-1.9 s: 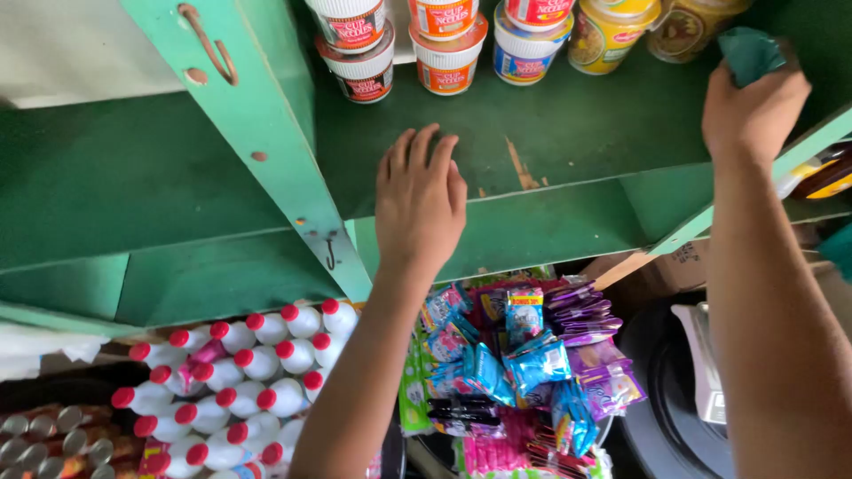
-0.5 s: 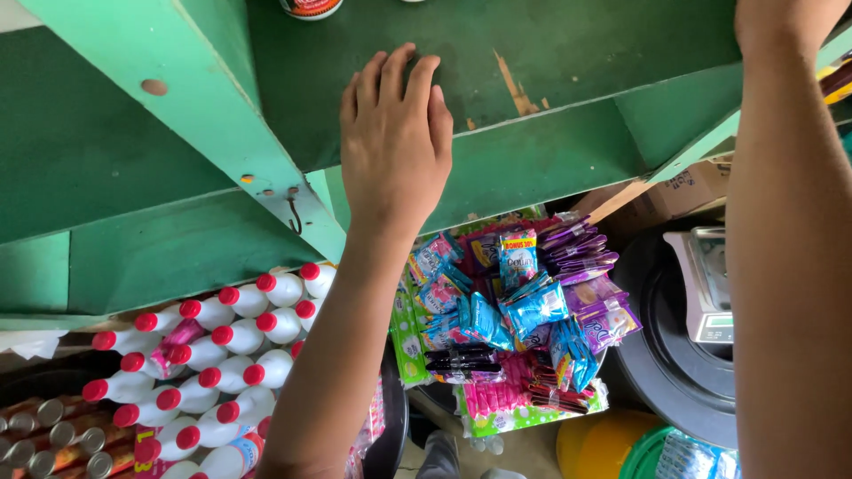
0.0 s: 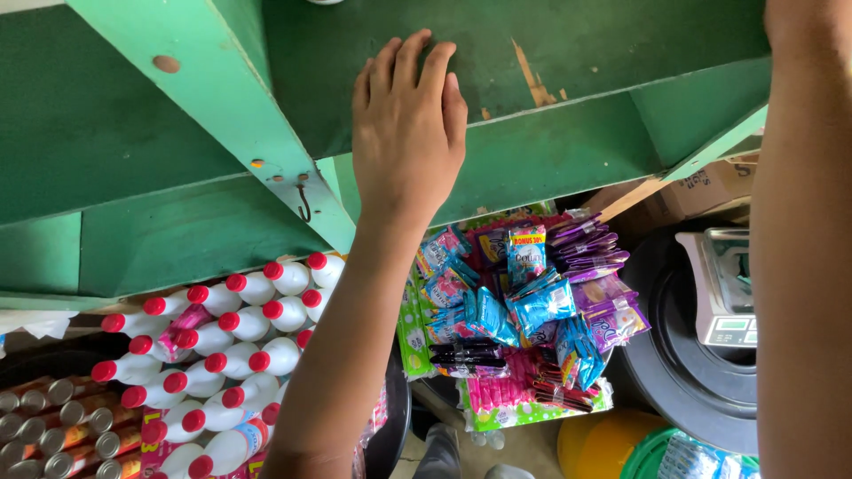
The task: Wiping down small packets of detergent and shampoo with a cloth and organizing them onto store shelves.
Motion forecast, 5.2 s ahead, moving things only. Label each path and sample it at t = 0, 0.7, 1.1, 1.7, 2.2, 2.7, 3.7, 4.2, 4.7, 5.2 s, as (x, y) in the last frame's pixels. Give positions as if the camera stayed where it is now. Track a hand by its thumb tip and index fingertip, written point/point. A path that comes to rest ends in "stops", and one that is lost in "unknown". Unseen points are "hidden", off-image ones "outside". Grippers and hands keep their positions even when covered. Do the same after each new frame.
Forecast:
green cleaning cloth: hidden hidden hidden hidden (687, 172) (613, 306) (611, 287) (551, 332) (540, 331) (549, 328)
bunch of blue Downy sachets: (541, 303) (541, 303) (541, 303) (541, 303) (541, 303) (541, 303) (548, 322) (529, 352) (527, 354) (518, 319)
left hand: (448, 80)/(440, 48) (444, 93)/(452, 63) (437, 85)/(423, 76) (436, 95)/(445, 65) (430, 84)/(428, 60) (514, 219)/(532, 196) (546, 314)/(532, 295) (495, 310)/(540, 310) (482, 308)/(528, 302) (479, 294)/(524, 294)
right hand: (729, 17)/(741, 15) (783, 31)/(775, 34) (792, 54)/(773, 59) unknown

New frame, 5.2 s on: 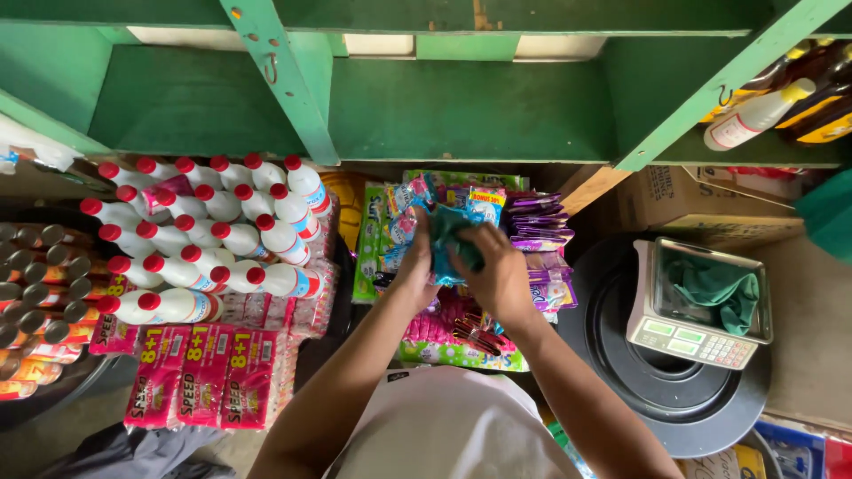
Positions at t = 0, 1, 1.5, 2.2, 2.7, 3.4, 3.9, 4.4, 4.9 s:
green cleaning cloth: (457, 245) (434, 276) (440, 278) (461, 245) (432, 270) (459, 259) (455, 274) (446, 283) (475, 289)
bunch of blue Downy sachets: (443, 246) (453, 246) (456, 243) (430, 263) (455, 237) (427, 263) (427, 259) (419, 245) (432, 221)
left hand: (413, 214)/(457, 229) (424, 234)/(456, 235) (421, 232)/(459, 253) (420, 244)/(445, 255) (413, 224)/(453, 231) (425, 230)/(451, 237) (409, 231)/(461, 231) (398, 219)/(459, 225) (420, 220)/(428, 209)
right hand: (451, 253)/(460, 237) (437, 296)/(441, 278) (442, 296)/(450, 279) (453, 259)/(464, 242) (430, 286)/(439, 267) (451, 253)/(461, 245) (449, 263)/(456, 253) (445, 275)/(448, 263) (481, 254)/(466, 259)

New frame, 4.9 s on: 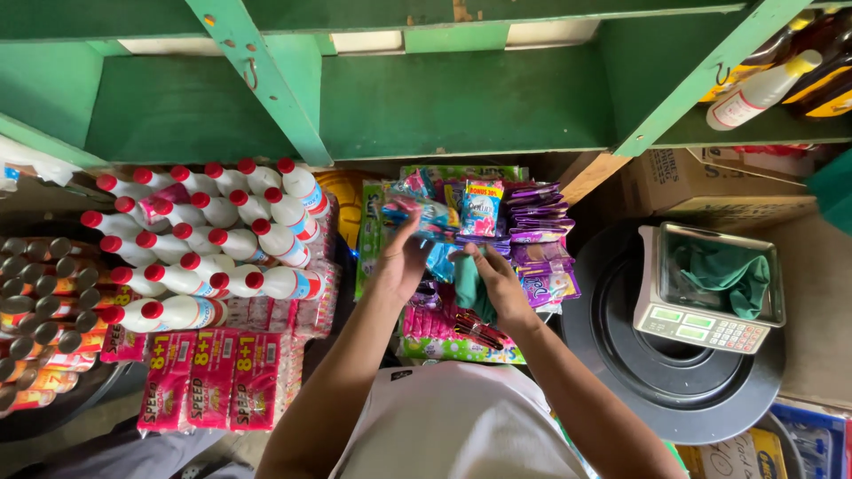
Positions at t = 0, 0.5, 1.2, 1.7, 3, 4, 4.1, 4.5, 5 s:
green cleaning cloth: (470, 283) (485, 278) (479, 271) (396, 173) (471, 196) (512, 228) (470, 218) (475, 196) (496, 186)
bunch of blue Downy sachets: (422, 217) (460, 221) (454, 244) (378, 128) (337, 59) stops
bunch of blue Downy sachets: (398, 247) (398, 247) (398, 247) (398, 247) (398, 247) (442, 218) (436, 224) (448, 216) (449, 204)
left hand: (410, 217)/(419, 204) (453, 245)/(438, 214) (439, 267)/(427, 245) (370, 154)/(353, 131) (379, 170)/(364, 129) (438, 239)/(441, 220) (439, 235)/(446, 219) (436, 222)/(445, 198) (445, 219)/(444, 189)
right hand: (474, 248)/(460, 254) (491, 243)/(480, 233) (476, 252)/(466, 237) (383, 160)/(392, 135) (489, 159)/(467, 169) (509, 235)/(513, 225) (470, 232)/(482, 217) (471, 203)/(482, 202) (485, 195)/(499, 200)

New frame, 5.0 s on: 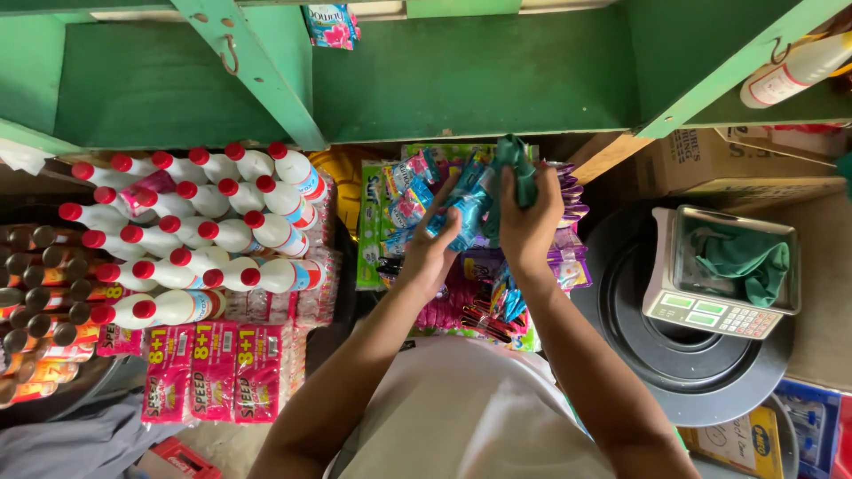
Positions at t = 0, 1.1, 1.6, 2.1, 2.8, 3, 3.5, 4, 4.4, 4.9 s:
green cleaning cloth: (513, 173) (520, 180) (527, 190) (478, 232) (464, 226) (476, 209) (497, 184) (472, 209) (473, 223) (462, 259)
bunch of blue Downy sachets: (465, 206) (472, 207) (468, 199) (454, 184) (431, 208) (438, 208) (464, 225) (448, 224) (446, 216) (426, 202)
left hand: (456, 212)/(454, 176) (457, 214)/(462, 181) (431, 195)/(454, 172) (425, 194)/(454, 188) (400, 183)/(442, 187) (422, 192)/(453, 192) (450, 206)/(467, 199) (434, 201)/(457, 197) (428, 193)/(458, 196) (394, 185)/(431, 177)
right hand: (500, 182)/(515, 188) (506, 175)/(523, 186) (516, 180)/(531, 178) (466, 222)/(483, 217) (456, 217)/(467, 212) (466, 199)/(478, 197) (484, 178)/(500, 178) (464, 198)/(476, 188) (463, 218)/(476, 211) (453, 245)/(460, 249)

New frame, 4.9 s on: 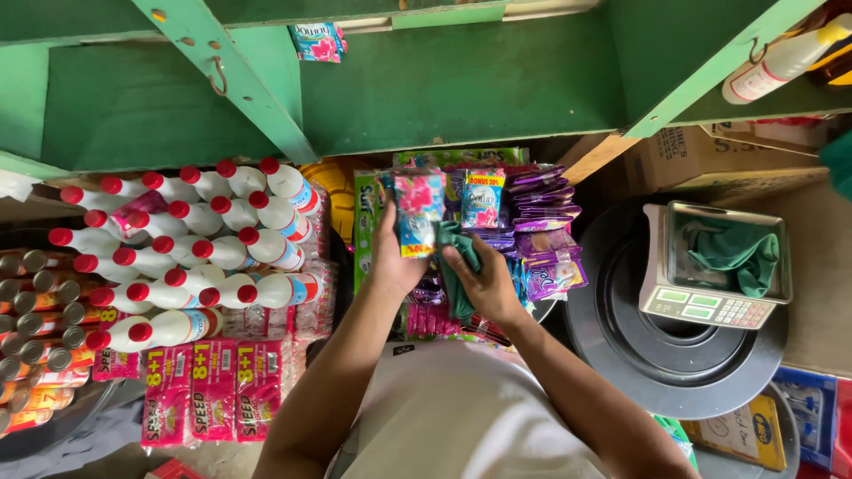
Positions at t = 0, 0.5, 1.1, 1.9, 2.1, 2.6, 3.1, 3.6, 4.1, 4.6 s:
green cleaning cloth: (457, 266) (468, 272) (498, 257) (440, 243) (426, 220) (371, 136) (344, 92) (393, 136) (438, 178) (503, 238)
bunch of blue Downy sachets: (418, 212) (436, 201) (442, 231) (413, 203) (394, 184) (337, 111) (304, 64) (328, 59) (306, 62) (311, 51)
left hand: (386, 196)/(423, 187) (405, 204)/(427, 186) (425, 246)/(414, 213) (405, 218)/(406, 203) (390, 198)/(381, 176) (353, 143)/(316, 118) (325, 112)/(305, 90) (326, 59)/(313, 54) (328, 72)/(308, 59) (418, 204)/(416, 190)
right hand: (447, 253)/(454, 256) (476, 228)/(462, 220) (484, 218)/(479, 209) (422, 233)/(423, 218) (404, 208)/(408, 195) (348, 124)/(357, 108) (319, 96)/(329, 73) (329, 60)/(340, 60) (454, 143)/(449, 154) (523, 225)/(509, 216)

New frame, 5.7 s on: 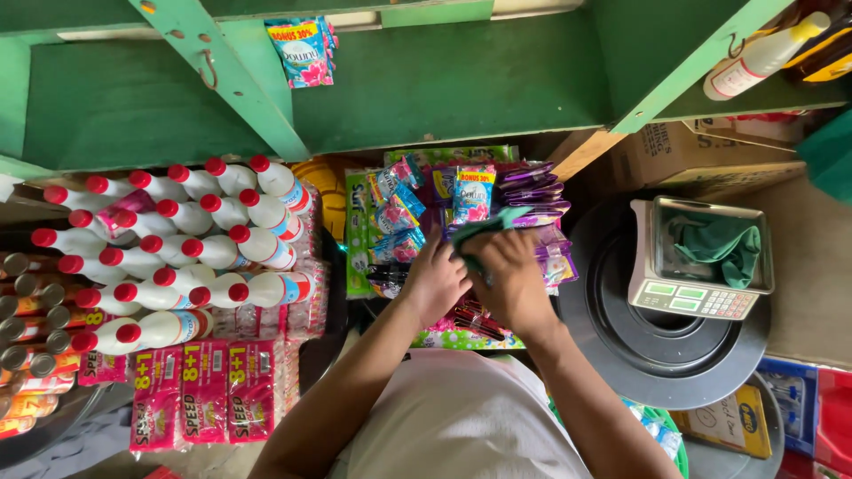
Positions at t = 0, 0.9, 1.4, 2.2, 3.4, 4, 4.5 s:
green cleaning cloth: (482, 239) (432, 243) (425, 244) (434, 250) (508, 260) (549, 255) (436, 244)
stack of blue sachets with yellow bonus strip: (473, 193) (473, 193) (473, 193) (473, 193) (473, 193) (463, 180) (453, 217)
left hand: (433, 231)/(464, 237) (406, 213)/(416, 180) (398, 209)/(415, 170) (376, 212)/(423, 190) (464, 222)/(473, 209) (468, 190)/(459, 182) (410, 212)/(439, 227)
right hand: (470, 270)/(468, 249) (442, 304)/(439, 276) (453, 286)/(452, 255) (423, 309)/(428, 272) (537, 236)/(511, 243) (577, 235)/(553, 233) (447, 271)/(436, 243)

